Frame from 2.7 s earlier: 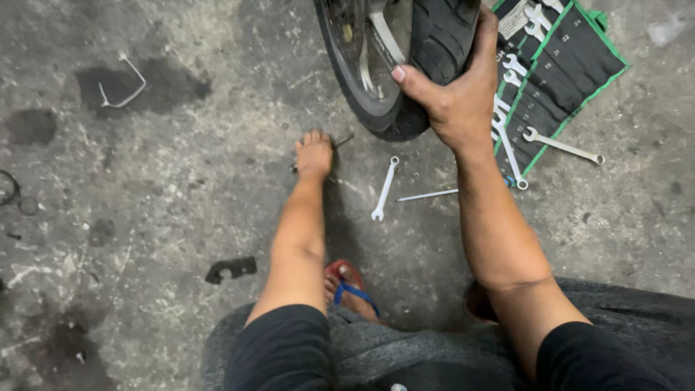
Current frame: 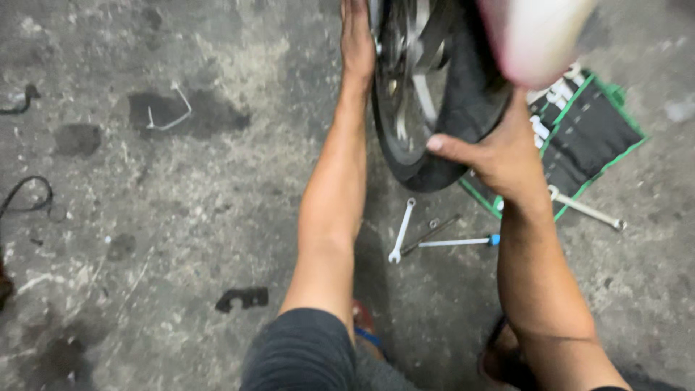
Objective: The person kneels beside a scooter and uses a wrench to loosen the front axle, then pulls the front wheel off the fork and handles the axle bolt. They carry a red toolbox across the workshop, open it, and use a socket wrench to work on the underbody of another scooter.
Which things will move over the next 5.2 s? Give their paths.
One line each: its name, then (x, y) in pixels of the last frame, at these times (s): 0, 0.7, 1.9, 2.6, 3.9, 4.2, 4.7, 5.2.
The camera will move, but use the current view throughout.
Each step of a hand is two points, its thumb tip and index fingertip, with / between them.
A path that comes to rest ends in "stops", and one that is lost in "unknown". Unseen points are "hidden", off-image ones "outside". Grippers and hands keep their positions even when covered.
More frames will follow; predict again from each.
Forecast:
scooter wheel with black tire: (434, 92) (434, 84) (439, 126) (423, 125) (412, 112) (420, 120) (433, 121) (434, 133)
scooter front fork with white and pink fender: (532, 33) (532, 33) outside outside outside outside outside outside
right hand: (434, 136)/(492, 50) (422, 145)/(460, 91) (418, 163)/(457, 99) (403, 182)/(446, 114) (394, 208)/(437, 142) (402, 209)/(432, 158) (425, 214)/(448, 163) (427, 193)/(454, 147)

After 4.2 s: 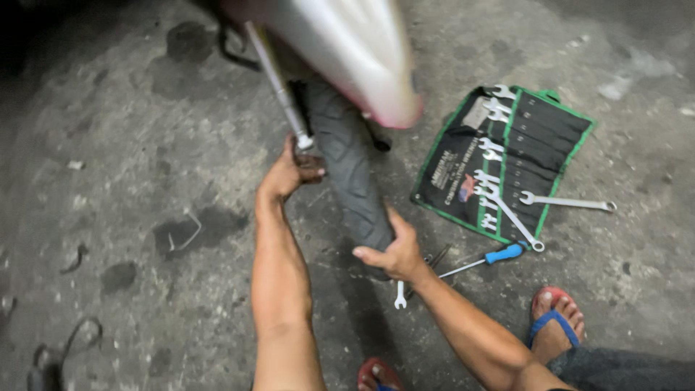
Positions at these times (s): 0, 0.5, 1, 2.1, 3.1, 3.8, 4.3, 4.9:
scooter wheel with black tire: (350, 174) (347, 175) (337, 189) (317, 204) (353, 214) (345, 218) (502, 227) outside
scooter front fork with white and pink fender: (347, 54) (380, 72) (379, 61) (383, 56) (348, 78) (352, 72) (336, 103) (316, 105)
left hand: (317, 170)/(289, 135) (320, 164)/(299, 122) (321, 153)/(305, 122) (322, 146)/(311, 120) (312, 134)/(302, 118) (312, 133)/(306, 117) (305, 139)/(299, 126) (286, 147)/(283, 131)
right hand: (358, 250)/(374, 200) (381, 248)/(392, 199) (369, 230)/(385, 186) (356, 185)/(394, 125) (390, 231)/(425, 165) (386, 213)/(404, 153) (550, 222)/(559, 157) outside

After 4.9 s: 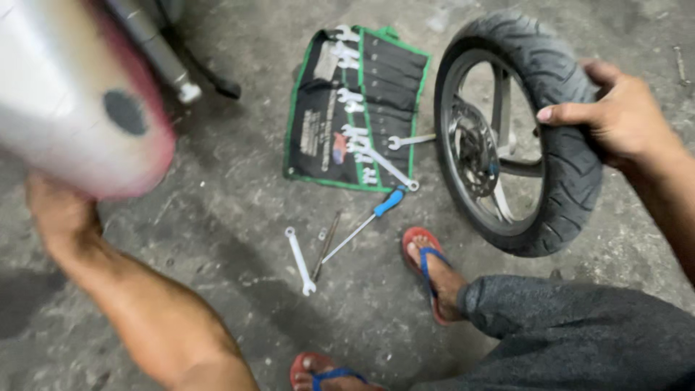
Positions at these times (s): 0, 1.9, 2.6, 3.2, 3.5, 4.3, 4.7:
scooter wheel with black tire: (516, 136) (525, 123) (558, 150) stops
scooter front fork with white and pink fender: (76, 92) outside (158, 22) outside outside (117, 58) (4, 106)
left hand: (76, 155)/(60, 131) (47, 132)/(24, 124) (99, 106)/(77, 100) (103, 92)/(72, 82) (109, 97)/(81, 85) (106, 122)/(86, 105) (121, 124)/(113, 118)
right hand: (548, 113)/(591, 60) (479, 75)/(480, 64) (170, 64)/(128, 28) (155, 69)/(159, 52) (153, 60)/(153, 47) (157, 75)/(152, 49) (167, 87)/(175, 58)

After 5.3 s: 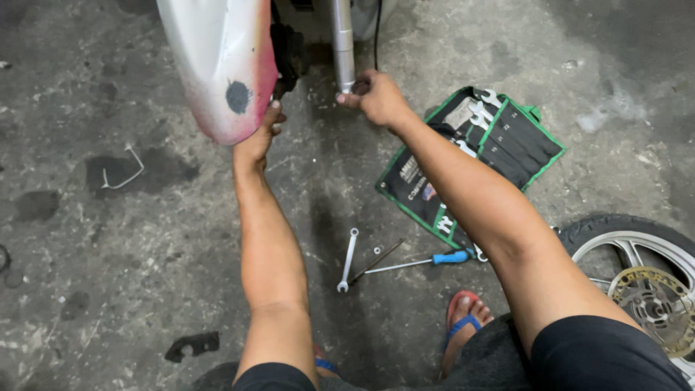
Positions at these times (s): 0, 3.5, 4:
scooter front fork with white and pink fender: (226, 63) (158, 87) (158, 87)
black cable with end plug: (378, 43) (406, 78) (388, 105)
left hand: (279, 104)/(274, 99) outside (358, 190)/(355, 176)
right hand: (328, 96)/(348, 80) outside (376, 158)/(371, 143)

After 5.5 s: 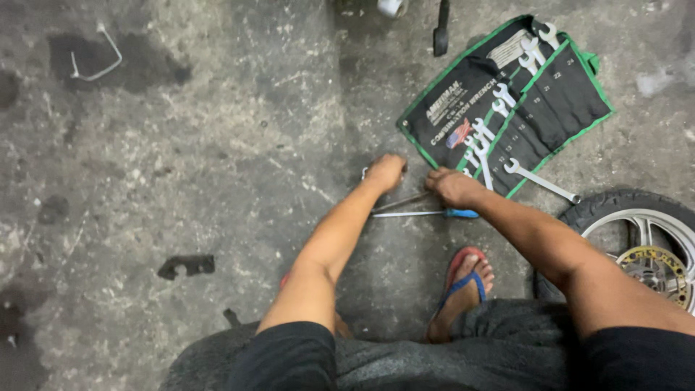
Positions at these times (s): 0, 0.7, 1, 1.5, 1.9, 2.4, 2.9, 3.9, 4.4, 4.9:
long metal axle bolt: (404, 202) (426, 161) (415, 141) (409, 128) (413, 99) (403, 118) (388, 111) (397, 119) (397, 131) (416, 197)
small dark metal spacer: hidden hidden hidden hidden (355, 93) (338, 97) (324, 102) (359, 111) (362, 121) (353, 124)
left hand: (402, 176)/(405, 169) (421, 167)/(410, 164) (386, 147)/(375, 149) (392, 119)/(384, 124) (373, 102)/(369, 89) (390, 97)/(385, 120) (342, 110)/(342, 94) (372, 115)/(373, 105) (378, 125)/(377, 124) (369, 132)/(367, 125)
right hand: (436, 193)/(429, 187) (441, 168)/(434, 157) (448, 138)/(436, 123) (417, 132)/(425, 123) (446, 107)/(443, 100) (413, 130)/(419, 116) (435, 121)/(426, 122) (415, 124)/(413, 121) (408, 142)/(408, 135) (423, 202)/(419, 198)

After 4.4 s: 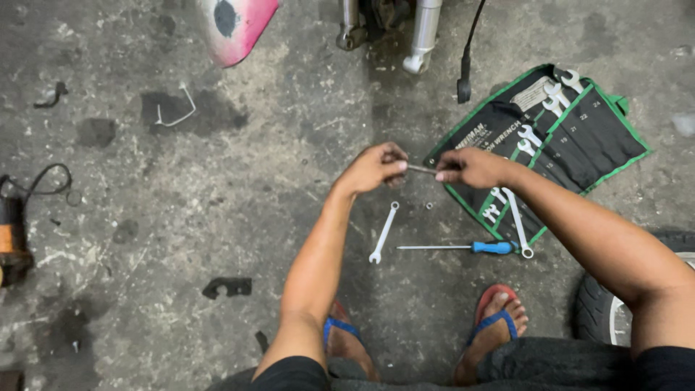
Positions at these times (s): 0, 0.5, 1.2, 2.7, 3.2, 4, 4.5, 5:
long metal axle bolt: (422, 169) (443, 232) (460, 248) hidden hidden hidden hidden hidden
small dark metal spacer: (391, 161) (383, 164) (394, 156) (398, 192) (515, 273) hidden outside hidden
left hand: (406, 164)/(405, 164) (398, 171)/(396, 165) (406, 163)/(403, 157) (398, 193)/(392, 195) (545, 284)/(533, 282) unknown
right hand: (434, 180)/(435, 173) (451, 238)/(447, 234) (426, 189)/(426, 173) (405, 201)/(414, 203) (613, 150)/(588, 152) unknown

